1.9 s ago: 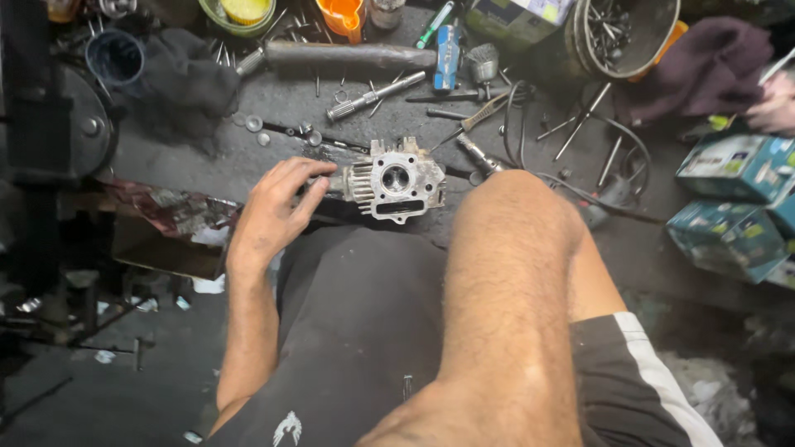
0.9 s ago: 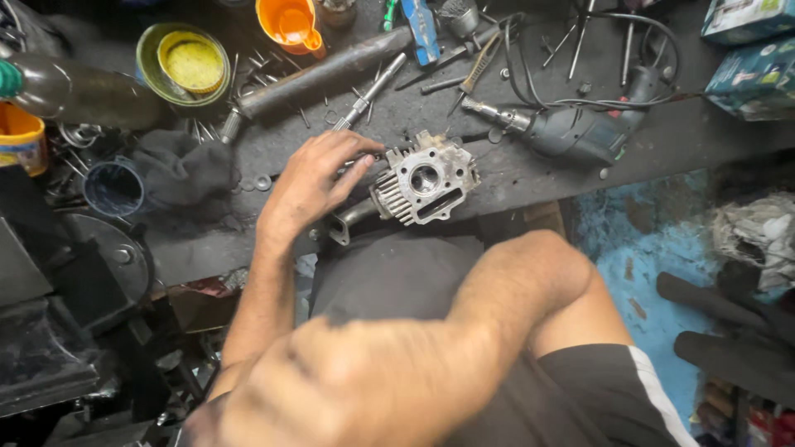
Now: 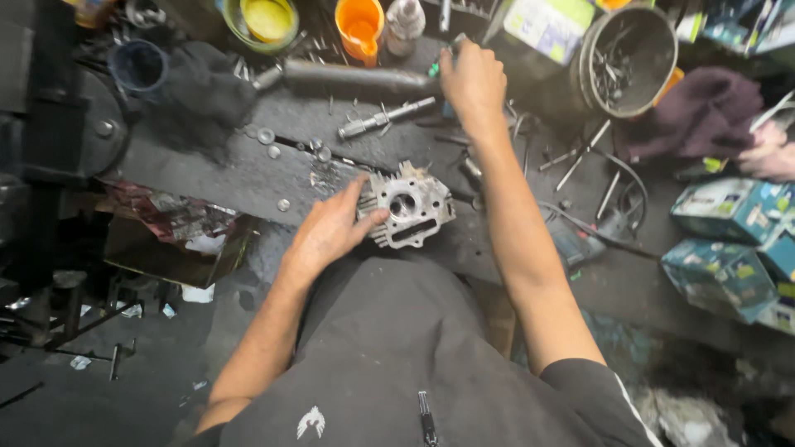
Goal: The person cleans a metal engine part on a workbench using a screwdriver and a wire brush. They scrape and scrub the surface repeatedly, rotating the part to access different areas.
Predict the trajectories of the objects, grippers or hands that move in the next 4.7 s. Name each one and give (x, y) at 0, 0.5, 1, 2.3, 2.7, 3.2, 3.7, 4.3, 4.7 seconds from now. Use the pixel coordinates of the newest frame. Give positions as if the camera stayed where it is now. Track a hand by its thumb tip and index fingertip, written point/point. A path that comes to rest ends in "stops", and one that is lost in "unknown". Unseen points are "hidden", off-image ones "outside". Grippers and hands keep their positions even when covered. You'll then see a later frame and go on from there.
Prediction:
finned metal cylinder head: (405, 207) (401, 207) (400, 207) (415, 203) (421, 199) (416, 204) stops
green-handled screwdriver: (445, 60) (441, 57) (445, 59) (484, 204) (486, 167) (510, 173) (514, 185) (505, 168) (452, 167)
left hand: (384, 213)/(364, 174) (383, 218)/(355, 182) (383, 217)/(354, 180) (408, 228)/(367, 201) (416, 223)/(373, 204) (411, 229)/(369, 205) stops
right hand: (439, 49)/(454, 46) (432, 37)/(461, 35) (436, 36)/(461, 27) (534, 222)/(487, 204) (549, 153)/(501, 163) (584, 150)/(527, 179) (594, 179)/(542, 199) (572, 138)/(522, 168) (504, 116)/(469, 148)

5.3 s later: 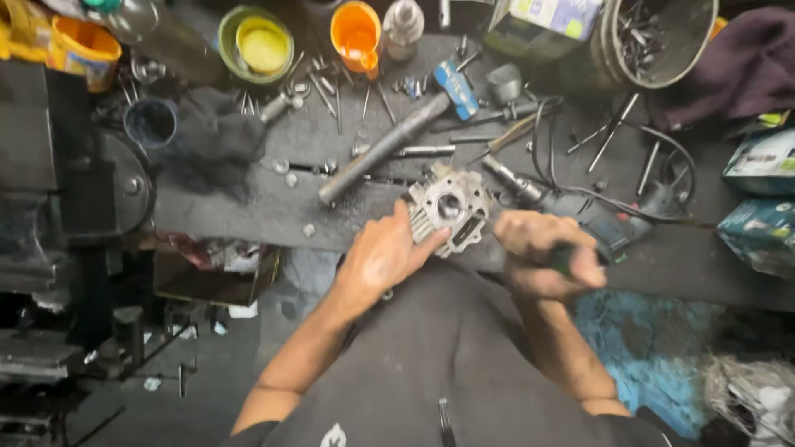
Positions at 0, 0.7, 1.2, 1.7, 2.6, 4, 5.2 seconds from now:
finned metal cylinder head: (448, 210) (446, 209) (448, 208) (448, 207) (448, 198) (455, 197) (458, 197)
green-handled screwdriver: (524, 242) (541, 203) (521, 247) (555, 208) (513, 261) (541, 237) (570, 226)
left hand: (447, 233)/(399, 220) (445, 231)/(397, 221) (447, 229)/(398, 220) (431, 234)/(397, 228) (434, 225)/(412, 205) (430, 233)/(411, 168) (440, 241)/(410, 181)
right hand: (604, 251)/(556, 252) (633, 198)/(578, 216) (638, 228)/(579, 236) (645, 219)/(585, 213) (520, 281)/(518, 281) (545, 256)/(546, 254) (607, 258)/(596, 267)

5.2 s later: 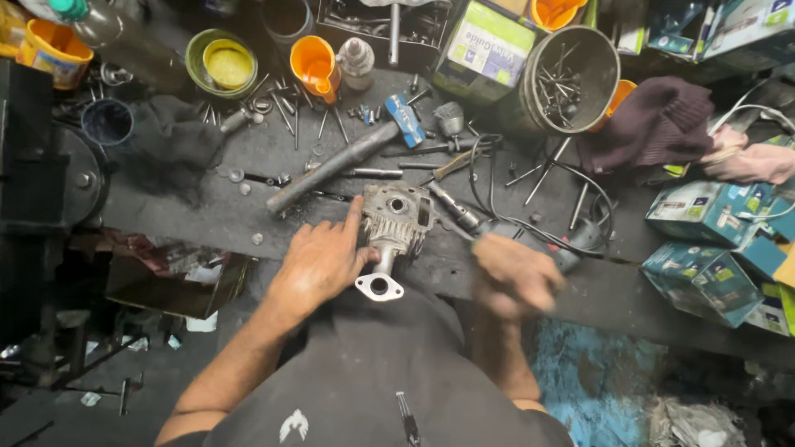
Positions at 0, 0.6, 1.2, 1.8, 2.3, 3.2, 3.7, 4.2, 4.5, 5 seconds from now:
finned metal cylinder head: (396, 217) (395, 219) (398, 217) (399, 216) (398, 215) (392, 226) (385, 251) (397, 252) (399, 250) (401, 229)
green-handled screwdriver: (482, 248) (454, 238) (459, 237) (493, 243) (529, 240) (536, 282) (517, 289) (412, 257) (440, 257) (524, 274)
left hand: (376, 258)/(353, 199) (381, 257)/(354, 200) (382, 257)/(357, 199) (384, 257)/(357, 197) (379, 251)/(347, 192) (368, 293)/(376, 270) (370, 302)/(341, 281) (396, 299)/(359, 277) (398, 297)/(357, 275) (396, 270)/(362, 250)
right hand: (510, 280)/(504, 288) (506, 288)/(513, 276) (511, 251)/(502, 267) (502, 263)/(504, 263) (585, 281)/(571, 295) (580, 273)/(573, 297) (570, 295)/(566, 312) (437, 273)/(454, 277) (485, 262)/(487, 266) (609, 333)/(582, 304)

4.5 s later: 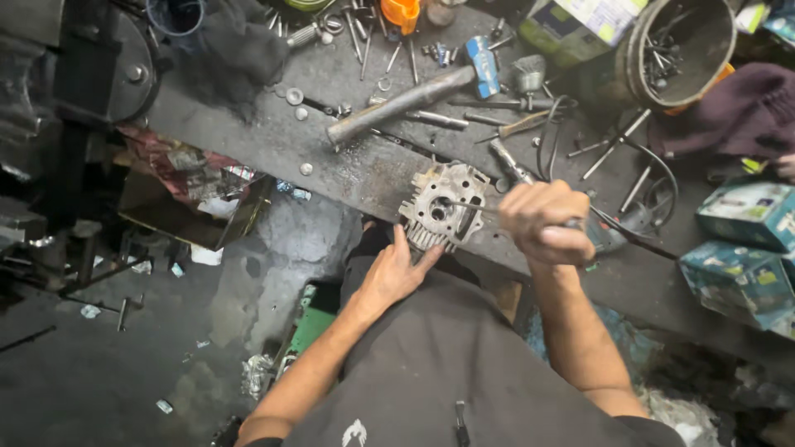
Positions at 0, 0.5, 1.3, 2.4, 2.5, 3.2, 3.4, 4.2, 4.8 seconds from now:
finned metal cylinder head: (445, 207) (454, 185) (455, 227) (462, 248) (461, 246) (455, 238) (457, 233) (463, 246) (465, 231)
green-handled screwdriver: (512, 214) (598, 242) (482, 197) (492, 246) (495, 252) (506, 258) (477, 252) (473, 236) (461, 226)
left hand: (438, 253)/(395, 226) (444, 225)/(408, 201) (447, 266)/(413, 222) (445, 289)/(421, 242) (445, 288)/(422, 241) (446, 272)/(424, 214) (446, 268)/(425, 215) (441, 279)/(422, 231) (447, 272)/(424, 217)
right hand: (566, 223)/(558, 230) (686, 310)/(657, 280) (510, 248)/(503, 257) (509, 255)/(517, 285) (503, 264)/(506, 293) (515, 302)/(530, 321) (477, 295)/(499, 318) (471, 271)/(481, 289) (446, 281)/(454, 280)

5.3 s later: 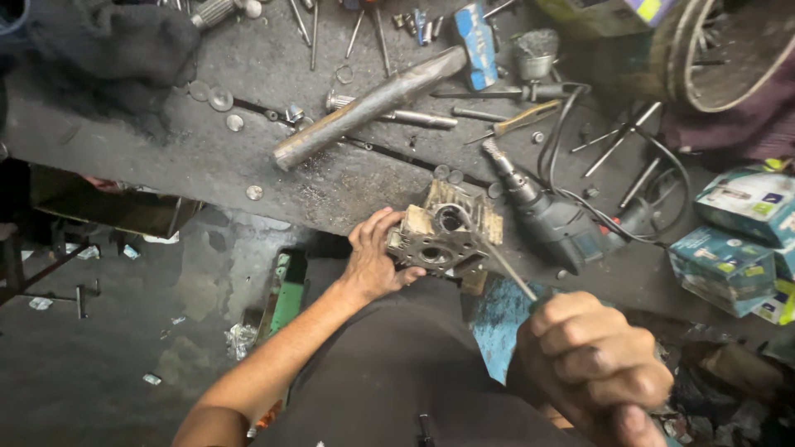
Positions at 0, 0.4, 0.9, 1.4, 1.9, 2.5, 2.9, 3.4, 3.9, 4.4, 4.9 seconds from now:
finned metal cylinder head: (445, 232) (439, 220) (433, 214) (433, 203) (438, 199) (435, 197) (437, 187) (452, 213) stops
green-handled screwdriver: (537, 302) (459, 313) (463, 302) (472, 275) (438, 250) (677, 188) (730, 212) (643, 198) (639, 197) stops
left hand: (432, 274)/(401, 209) (434, 264)/(397, 197) (433, 248)/(392, 189) (423, 233)/(394, 199) (399, 227)/(393, 195) (419, 226)/(393, 189) (393, 194)/(395, 166) (435, 210)/(443, 157) (476, 252)/(508, 180) (482, 252)/(494, 204) (480, 251)/(499, 172)
right hand: (627, 416)/(590, 387) (449, 397)/(462, 384) (449, 361)/(459, 354) (452, 331)/(457, 321) (406, 311)/(428, 304) (776, 209)/(717, 215) outside/(762, 232) (699, 180)/(656, 194) (700, 189)/(644, 188) (694, 193)/(638, 194) (681, 192)/(631, 198)

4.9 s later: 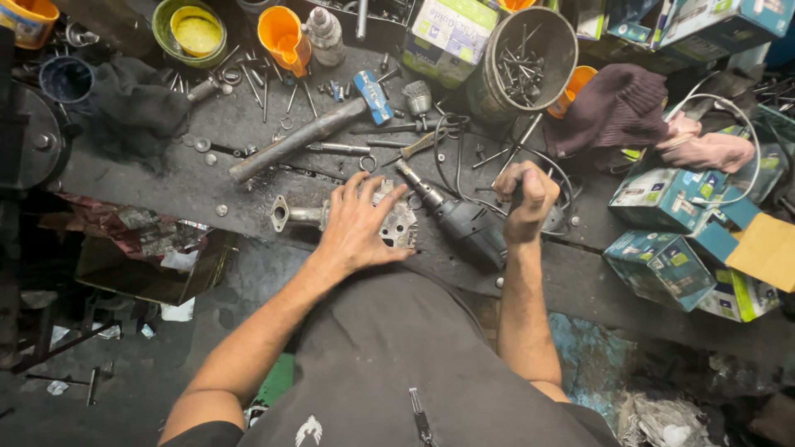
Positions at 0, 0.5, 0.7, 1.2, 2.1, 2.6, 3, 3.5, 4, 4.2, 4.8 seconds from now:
finned metal cylinder head: (373, 220) (417, 242) (424, 241) (439, 248) (457, 246) (455, 243) (458, 246) (455, 243) (451, 240) (446, 232) (399, 239)
green-handled screwdriver: (514, 191) (593, 228) (552, 282) (487, 261) (474, 267) (533, 318) (477, 268) (557, 308) (483, 260) (536, 296) (466, 259)
left hand: (407, 256)/(404, 182) (405, 297)/(382, 189) (407, 294)/(393, 187) (435, 303)/(430, 201) (461, 301)/(453, 202) (459, 298)/(450, 198) (457, 295)/(453, 197) (455, 294)/(448, 196) (452, 289)/(445, 196) (448, 283)/(437, 191) (413, 260)/(403, 185)
right hand: (536, 175)/(513, 193) (733, 344)/(698, 277) (719, 409)/(682, 356) (658, 362)/(595, 314) (602, 393)/(542, 329) (603, 420)/(563, 356) (595, 389)/(549, 338) outside/(605, 358) (567, 379)/(532, 308) outside/(589, 343) (617, 353)/(529, 300)

